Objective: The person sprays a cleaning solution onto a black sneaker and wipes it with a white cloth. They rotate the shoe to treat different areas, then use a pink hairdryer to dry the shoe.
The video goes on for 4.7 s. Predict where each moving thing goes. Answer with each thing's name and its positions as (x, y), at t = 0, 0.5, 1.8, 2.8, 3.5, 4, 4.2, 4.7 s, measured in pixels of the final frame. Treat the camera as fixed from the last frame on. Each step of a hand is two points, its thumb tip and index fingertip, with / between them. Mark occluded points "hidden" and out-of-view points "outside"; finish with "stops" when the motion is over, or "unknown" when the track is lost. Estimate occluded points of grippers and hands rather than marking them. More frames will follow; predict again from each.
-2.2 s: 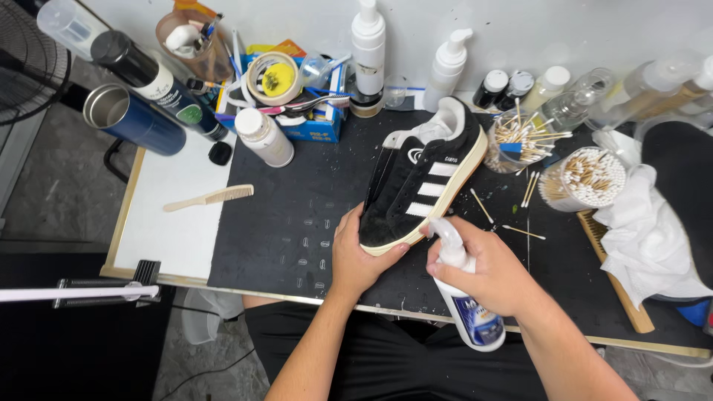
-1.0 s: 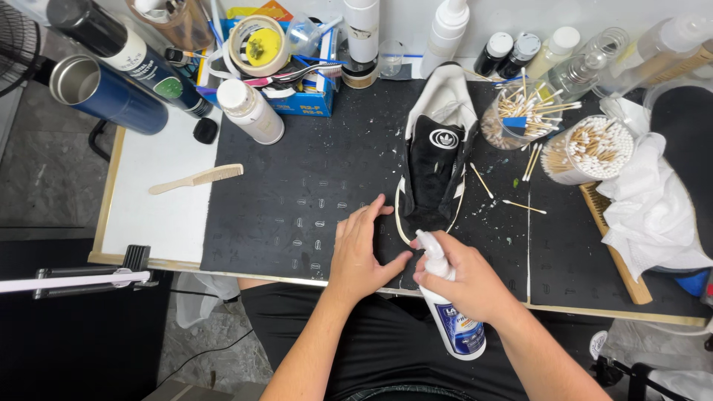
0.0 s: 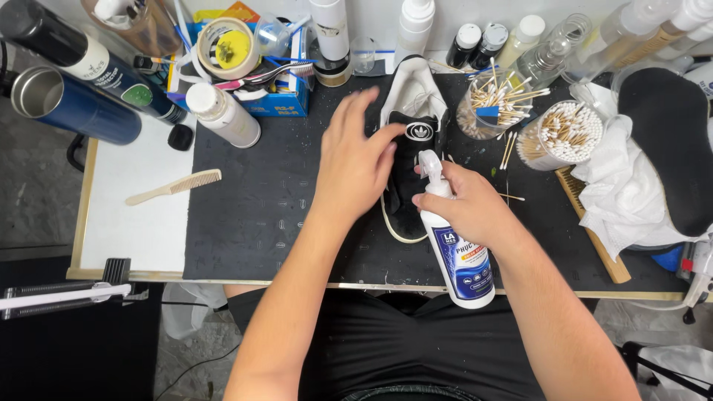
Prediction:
black sneaker with white stripes: (412, 147) (415, 148) (410, 138) (401, 170) (396, 169) (391, 167) (393, 169) (361, 165)
white spray bottle with blue label: (457, 238) (481, 229) (445, 294) (444, 289) (436, 247) (436, 244) (435, 245) (475, 229)
left hand: (391, 151)/(398, 131) (412, 131)/(410, 120) (444, 166)/(433, 157) (369, 168)/(380, 160) (362, 171)/(374, 155) (357, 178)/(370, 159) (361, 183)/(374, 162) (316, 163)/(330, 145)
right hand: (416, 202)/(417, 173) (448, 191)/(444, 172) (426, 264)/(419, 239) (402, 266)/(390, 241) (405, 214)/(396, 189) (404, 220)/(398, 195) (408, 216)/(400, 188) (460, 191)/(454, 162)

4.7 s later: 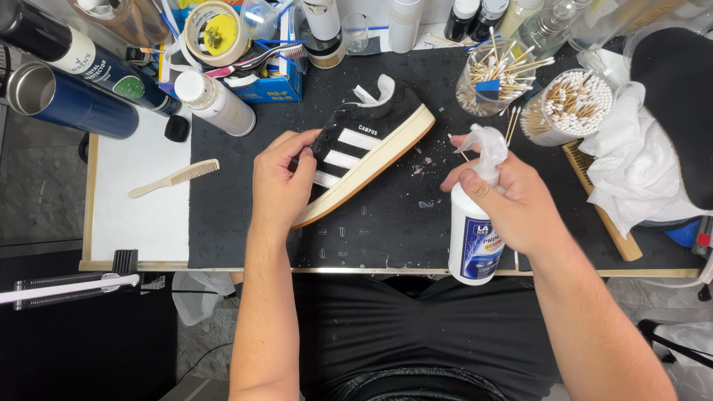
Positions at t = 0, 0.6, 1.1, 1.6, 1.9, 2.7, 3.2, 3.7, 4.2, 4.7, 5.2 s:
black sneaker with white stripes: (356, 150) (364, 151) (363, 153) (364, 168) (356, 182) (358, 179) (359, 177) (362, 175) (354, 156) stops
white spray bottle with blue label: (477, 216) (457, 224) (461, 229) (481, 234) (481, 244) (486, 277) (504, 275) (506, 285) (498, 276) (485, 261) (477, 269)
left hand: (310, 150)/(324, 131) (310, 157)/(326, 128) (310, 160)/(329, 130) (306, 177)/(326, 152) (326, 208)/(338, 190) (321, 190)/(329, 182) (321, 185)/(325, 181) (443, 223)/(418, 177) (420, 213)/(411, 176) (422, 209)/(410, 170) (410, 215)/(408, 165)
right hand: (460, 176)/(455, 145) (426, 195)/(421, 162) (426, 197)/(419, 174) (458, 197)/(447, 171) (460, 207)/(447, 183) (465, 250)/(456, 226) (480, 275)/(468, 243) (484, 299)/(475, 249) (469, 255)/(454, 219) (454, 242)/(439, 207) (447, 238)/(438, 214)

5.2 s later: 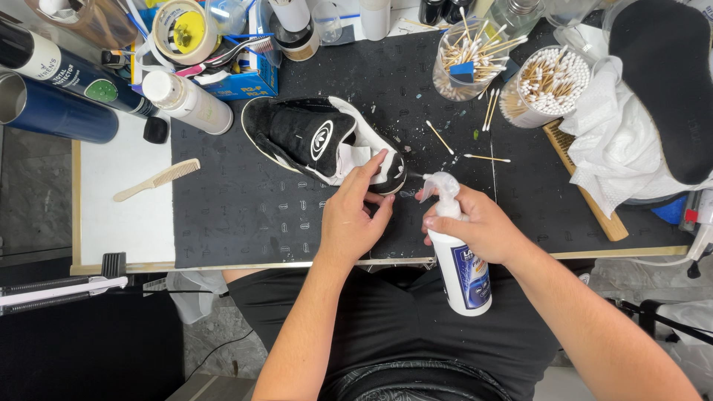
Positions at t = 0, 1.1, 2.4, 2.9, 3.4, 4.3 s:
black sneaker with white stripes: (323, 143) (326, 157) (356, 126) (352, 130) (355, 150) (358, 136)
white spray bottle with blue label: (459, 252) (453, 264) (442, 268) (441, 252) (419, 240) (425, 225)
left hand: (390, 201)/(383, 150) (380, 230)/(356, 213) (332, 215)/(347, 204) (319, 220)/(336, 210) (323, 226)/(308, 213) (368, 181)/(367, 158)
right hand: (428, 222)/(420, 198) (424, 253)/(406, 219) (403, 261)/(385, 228) (409, 239)/(398, 205) (394, 224)/(385, 194) (412, 179)/(409, 161)

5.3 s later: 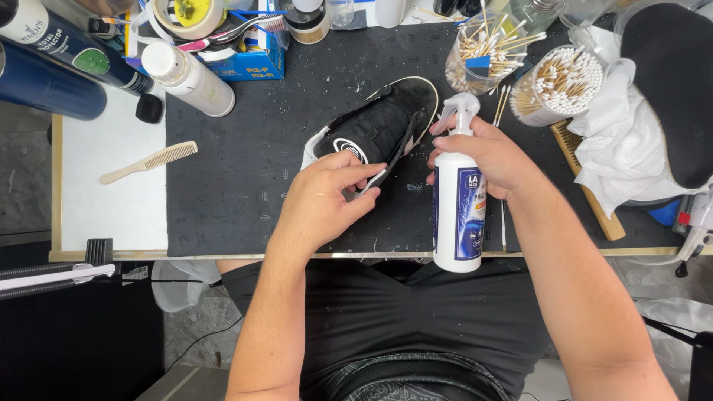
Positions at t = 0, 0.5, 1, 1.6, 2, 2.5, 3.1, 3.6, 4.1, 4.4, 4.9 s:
white spray bottle with blue label: (460, 196) (464, 180) (405, 183) (275, 6) outside outside stops
pink and white hair dryer: hidden hidden hidden hidden outside outside outside (640, 149) (568, 182) (565, 191) (549, 184)
wooden cotton swab: (447, 128) (447, 128) (447, 128) (447, 128) (447, 128) (447, 128) (447, 128) (447, 128) (479, 107) (463, 89) hidden
wooden cotton swab: (497, 154) (497, 154) (497, 154) (497, 154) (497, 154) (497, 154) (497, 154) (497, 154) (503, 136) (495, 103) (516, 99)
left hand: (375, 195)/(383, 168) (374, 197)/(383, 170) (424, 243)/(354, 158) (327, 42)/outside (386, 27)/outside (373, 84)/(321, 1) (418, 190)/(409, 151) (469, 212)/(465, 166) (476, 156)/(484, 145) (470, 121)/(479, 94) (494, 122)/(493, 110)
right hand: (439, 140)/(435, 131) (436, 129)/(432, 118) (397, 180)/(395, 81) (553, 174)/(576, 158) outside outside outside (620, 226)/(625, 189) (558, 225)/(585, 200) (550, 234)/(555, 216) (533, 231)/(537, 210)

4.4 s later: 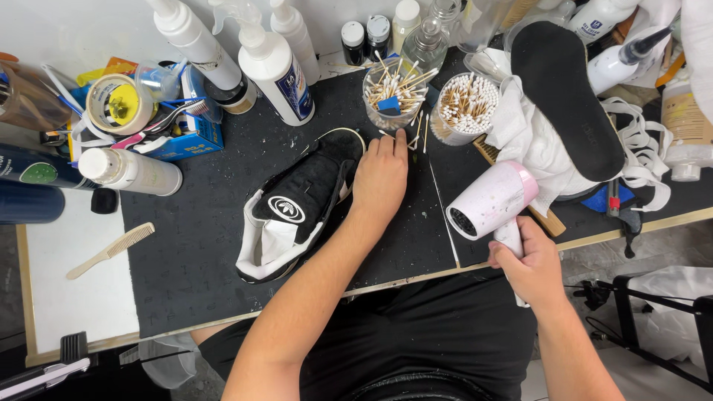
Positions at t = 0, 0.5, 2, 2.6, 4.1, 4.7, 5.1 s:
black sneaker with white stripes: (301, 205) (301, 205) (301, 205) (267, 200) (269, 205) (264, 208) (265, 214)
pink and white hair dryer: (495, 204) (477, 201) (441, 186) (430, 196) (412, 177) (419, 173) (411, 170)
wooden cotton swab: (414, 140) (431, 134) hidden hidden hidden hidden hidden
left hand: (396, 160)/(397, 136) (417, 157)/(413, 147) (314, 195)/(306, 187) (265, 262)/(249, 247) (287, 246)/(279, 234) (290, 256)/(276, 235) (211, 230)/(201, 226)
right hand: (494, 245)/(495, 227) (476, 245)/(476, 225) (436, 226)/(431, 214) (428, 232)/(424, 204) (414, 209)/(406, 200) (417, 204)/(410, 195) (413, 202)/(405, 194)

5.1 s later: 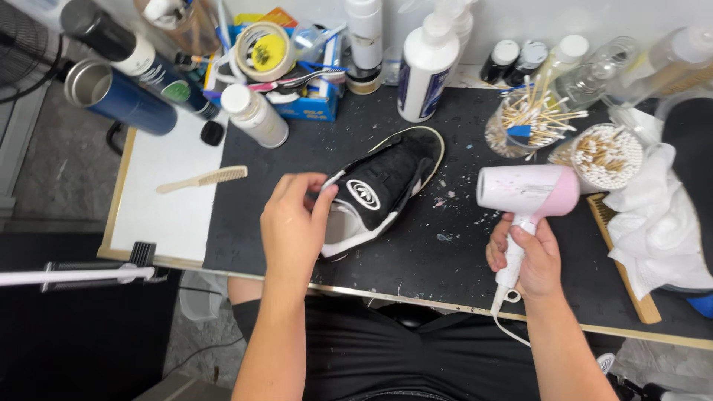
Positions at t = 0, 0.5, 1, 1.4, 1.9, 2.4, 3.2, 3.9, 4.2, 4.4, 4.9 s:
black sneaker with white stripes: (377, 189) (377, 189) (377, 189) (377, 189) (377, 189) (383, 177) (369, 206) (364, 202) (365, 198) (361, 195) (379, 194)
pink and white hair dryer: (527, 197) (527, 201) (523, 196) (531, 196) (535, 198) (542, 198) (524, 196) (522, 199) (527, 200) stops
small white cloth pad: (348, 200) (348, 200) (378, 156) (320, 149) (361, 141) (361, 141) (361, 141) hidden hidden hidden hidden
left hand: (333, 187)/(323, 181) (332, 181)/(321, 184) (370, 178)/(359, 154) (298, 152)/(297, 151) (322, 207)/(320, 191) (388, 229)/(377, 209) (424, 256)/(411, 228) (398, 200)/(369, 171) (404, 235)/(395, 170) (389, 218)/(379, 169) (390, 216)/(361, 158)
right hand: (518, 230)/(510, 218) (510, 231)/(509, 218) (495, 235)/(505, 218) (500, 230)/(511, 215) (505, 231)/(514, 217) (513, 231)/(520, 218) (505, 231)/(506, 219) (504, 235)/(504, 222) stops

